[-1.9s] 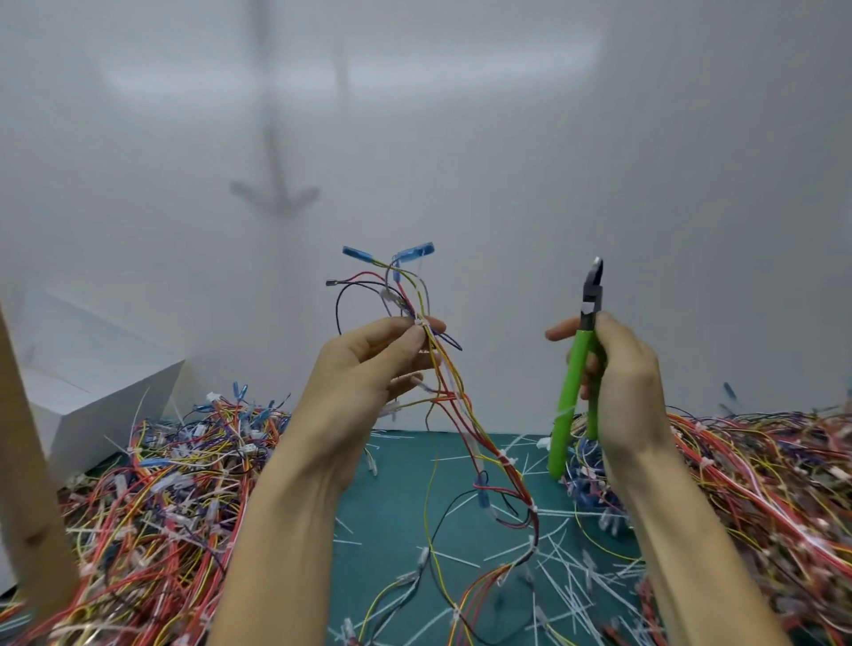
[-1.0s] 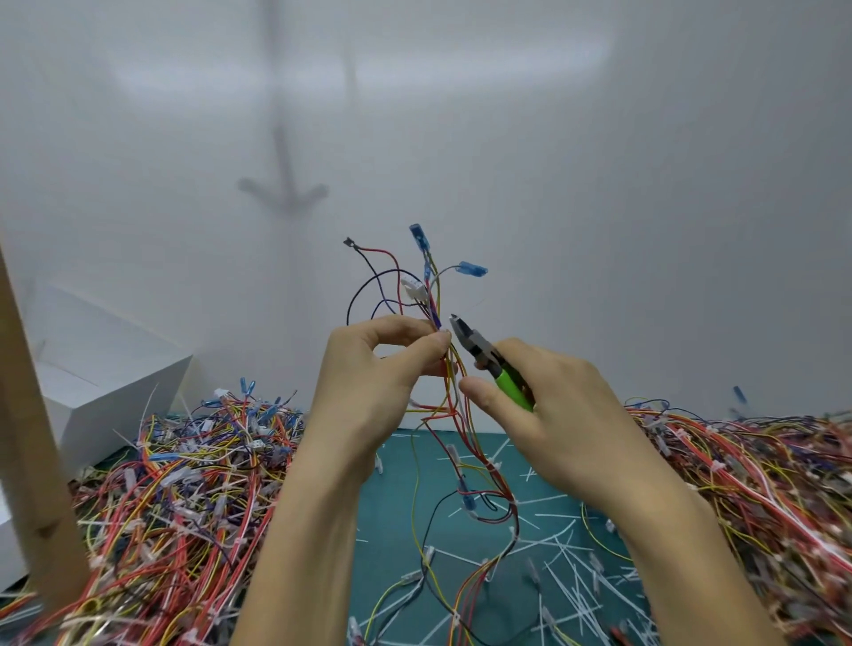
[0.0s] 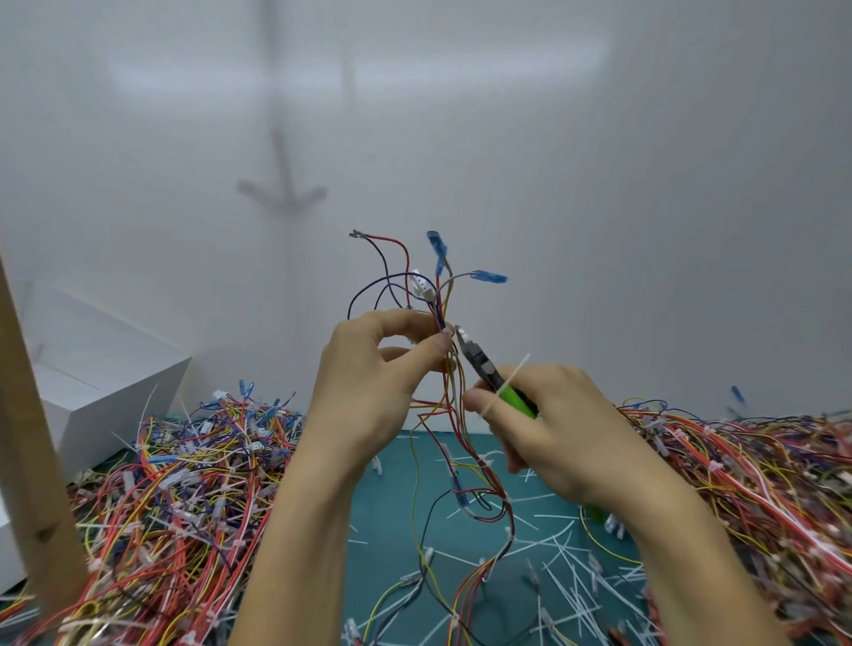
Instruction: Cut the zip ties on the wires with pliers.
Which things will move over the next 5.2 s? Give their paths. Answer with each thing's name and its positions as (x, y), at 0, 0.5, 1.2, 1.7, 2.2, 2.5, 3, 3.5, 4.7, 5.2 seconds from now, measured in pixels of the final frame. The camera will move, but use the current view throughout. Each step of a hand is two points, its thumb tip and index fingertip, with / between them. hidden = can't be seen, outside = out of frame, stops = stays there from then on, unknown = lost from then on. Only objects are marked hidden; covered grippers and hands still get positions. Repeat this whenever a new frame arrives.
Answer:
green-handled cutting pliers: (511, 394) (518, 379) (518, 362) (518, 391) (530, 416) (526, 407) (521, 409) (521, 406) (533, 404) (521, 425)
multicolored wire harness: (455, 406) (450, 404) (464, 377) (440, 390) (440, 390) (442, 389) (447, 392) (441, 388) stops
left hand: (450, 330)/(450, 331) (424, 328)/(441, 330) (491, 351)/(447, 278) (421, 353)/(431, 285) (436, 356)/(437, 273) (443, 356)/(440, 275) (444, 361)/(445, 276) (440, 351)/(433, 278) (386, 322)/(331, 297) (385, 319)/(335, 293)
right hand: (463, 386)/(499, 427) (472, 373)/(470, 384) (450, 366)/(482, 365) (476, 382)/(493, 401) (501, 421)/(503, 423) (487, 410)/(494, 411) (493, 416)/(492, 419) (490, 411)/(499, 435) (488, 413)/(506, 410) (488, 433)/(491, 424)

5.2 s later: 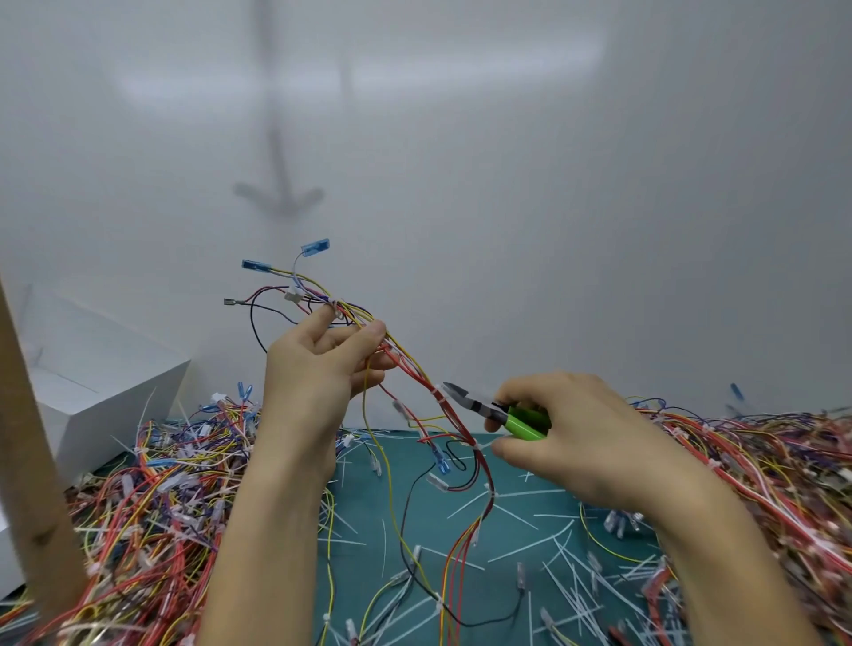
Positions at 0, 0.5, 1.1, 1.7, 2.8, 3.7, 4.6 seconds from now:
green-handled cutting pliers: (518, 425) (517, 429) (515, 434) (494, 404) (498, 372) (524, 393) (512, 397)
multicolored wire harness: (437, 394) (435, 395) (435, 395) (441, 401) (467, 401) (472, 403) (464, 409)
left hand: (382, 320)/(332, 295) (382, 322)/(347, 290) (381, 320)/(357, 273) (392, 316)/(376, 301) (463, 337)/(472, 350) (462, 340)/(473, 343) (454, 343)/(466, 344)
right hand: (485, 433)/(488, 425) (480, 443)/(478, 446) (491, 451)/(481, 454) (446, 406)/(453, 411) (456, 356)/(458, 378) (487, 392)/(491, 402) (478, 404)/(482, 429)

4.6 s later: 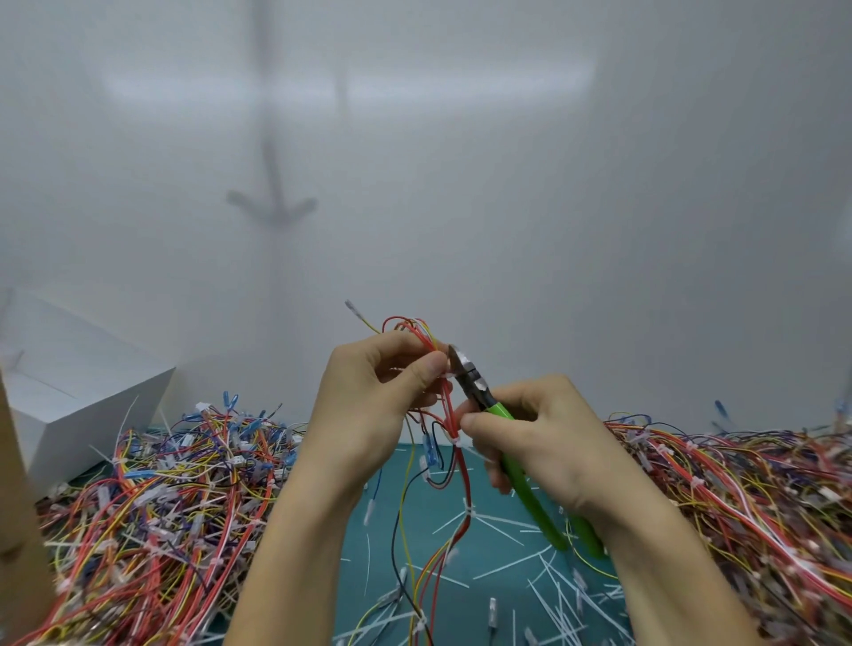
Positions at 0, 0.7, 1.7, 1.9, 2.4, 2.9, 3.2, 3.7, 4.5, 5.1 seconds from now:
green-handled cutting pliers: (498, 413) (530, 379) (495, 435) (495, 433) (494, 432) (496, 430) (496, 433) (478, 429) (480, 401) (528, 381)
multicolored wire harness: (450, 424) (424, 417) (438, 416) (439, 417) (436, 416) (439, 417) (439, 417) (420, 410) (431, 408) (480, 404)
left hand: (441, 358)/(453, 359) (366, 346)/(373, 354) (379, 325)/(388, 338) (380, 325)/(387, 337) (373, 323)/(381, 335) (377, 324)/(386, 334) (377, 324)/(385, 336) (375, 306)/(383, 318) (382, 316)/(402, 324) (489, 412)/(479, 421)
right hand: (464, 419)/(468, 445) (489, 365)/(498, 385) (456, 446)/(453, 452) (458, 446)/(455, 450) (457, 445)/(454, 447) (464, 443)/(464, 451) (468, 447)/(460, 463) (439, 449)/(435, 460) (423, 409)/(431, 411) (475, 374)/(481, 372)

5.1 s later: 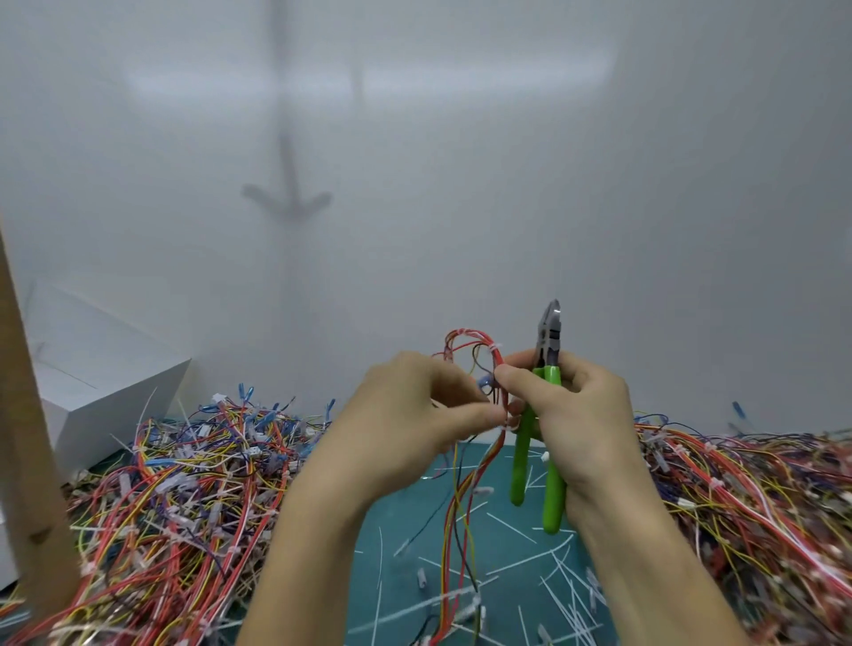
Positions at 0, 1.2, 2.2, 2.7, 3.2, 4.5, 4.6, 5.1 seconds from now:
green-handled cutting pliers: (547, 377) (510, 416) (497, 423) (500, 404) (524, 394) (577, 379) (567, 381) (539, 388)
multicolored wire harness: (498, 400) (441, 416) (439, 419) (442, 421) (474, 415) (525, 383) (519, 382) (490, 399)
left hand: (508, 408)/(497, 417) (450, 362)/(441, 359) (453, 366)/(451, 359) (453, 362)/(444, 360) (471, 394)/(468, 328) (425, 328)/(445, 326) (401, 319)/(422, 324) (452, 341)/(466, 347)
right hand: (494, 370)/(500, 368) (463, 399)/(498, 423) (459, 401)/(457, 445) (468, 376)/(454, 408) (465, 392)/(482, 393) (516, 372)/(530, 368) (509, 376)/(518, 375) (481, 392)/(491, 386)

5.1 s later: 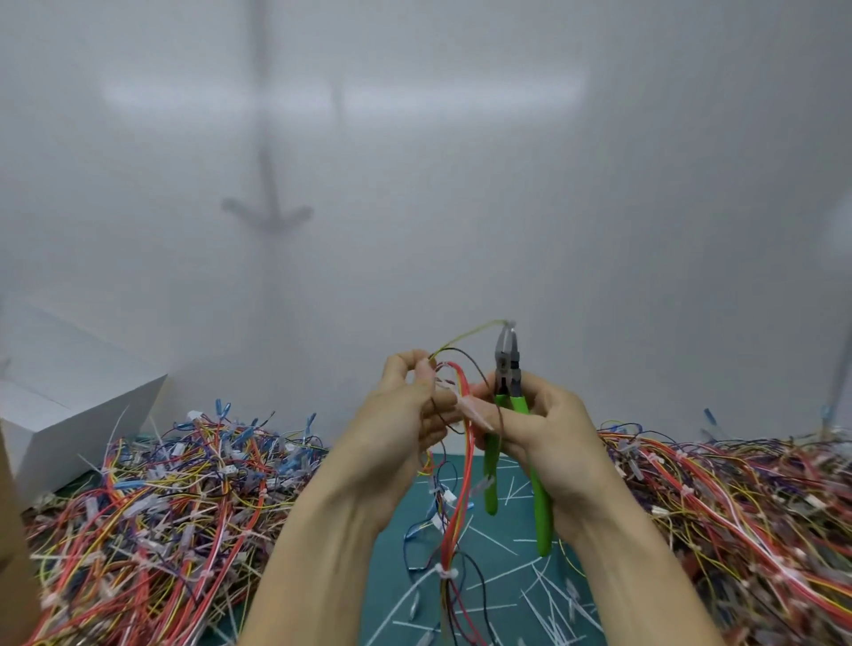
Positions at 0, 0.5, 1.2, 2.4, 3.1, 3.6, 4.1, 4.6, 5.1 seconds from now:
green-handled cutting pliers: (513, 402) (480, 469) (528, 417) (488, 420) (526, 401) (481, 419) stops
multicolored wire harness: (466, 413) (407, 438) (393, 432) (397, 440) (402, 435) (424, 439) (449, 442) stops
left hand: (429, 356)/(442, 362) (391, 353)/(395, 355) (399, 359)/(405, 359) (415, 359)/(414, 370) (397, 375)/(417, 353) (419, 367)/(439, 343) (440, 368)/(461, 344) (443, 373)/(457, 332) (444, 381)/(450, 332)
right hand: (456, 407)/(466, 400) (438, 424)/(443, 470) (497, 370)/(496, 425) (448, 383)/(457, 428) (492, 365)/(493, 410) (436, 395)/(467, 436) (448, 389)/(470, 419) (447, 383)/(478, 435) (443, 387)/(484, 441)

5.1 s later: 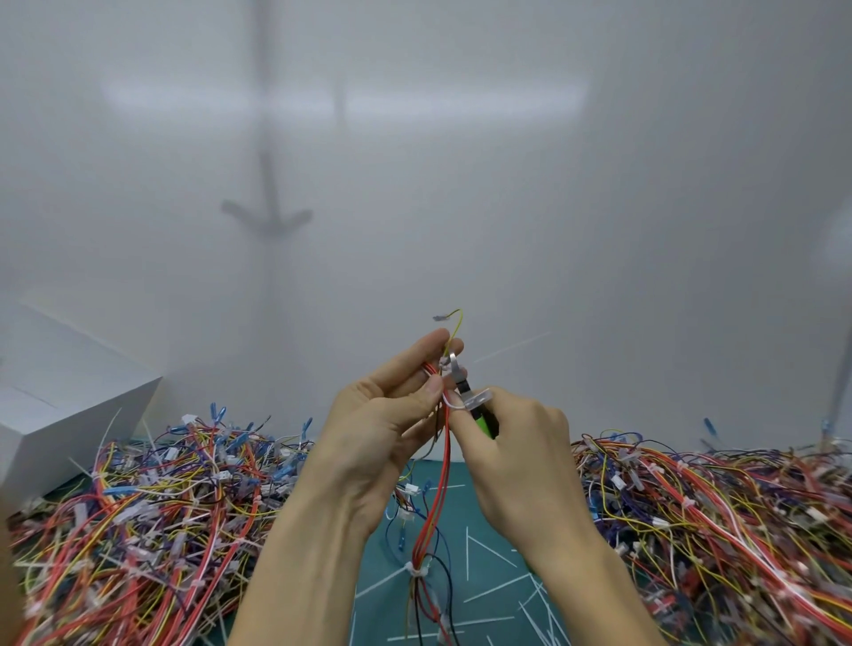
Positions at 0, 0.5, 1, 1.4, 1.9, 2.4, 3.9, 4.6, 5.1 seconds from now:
green-handled cutting pliers: (482, 421) (495, 413) (475, 435) (494, 420) (539, 416) (539, 421) (548, 418) (492, 433) (494, 431)
multicolored wire harness: (445, 453) (429, 449) (436, 461) (458, 440) (501, 402) (504, 407) (501, 423) (418, 410) (409, 430)
left hand: (445, 388)/(451, 338) (424, 389)/(428, 352) (425, 375)/(425, 360) (453, 406)/(415, 333) (342, 392)/(395, 395) (409, 495)/(486, 452) (479, 458)/(495, 473) (407, 386)/(410, 392) (425, 402)/(433, 398)
right hand: (443, 394)/(485, 450) (461, 387)/(455, 420) (431, 426)/(439, 437) (446, 416)/(449, 414) (500, 404)/(498, 408) (501, 398)/(498, 400) (516, 389)/(514, 393) (434, 417)/(469, 437) (441, 422)/(469, 428)

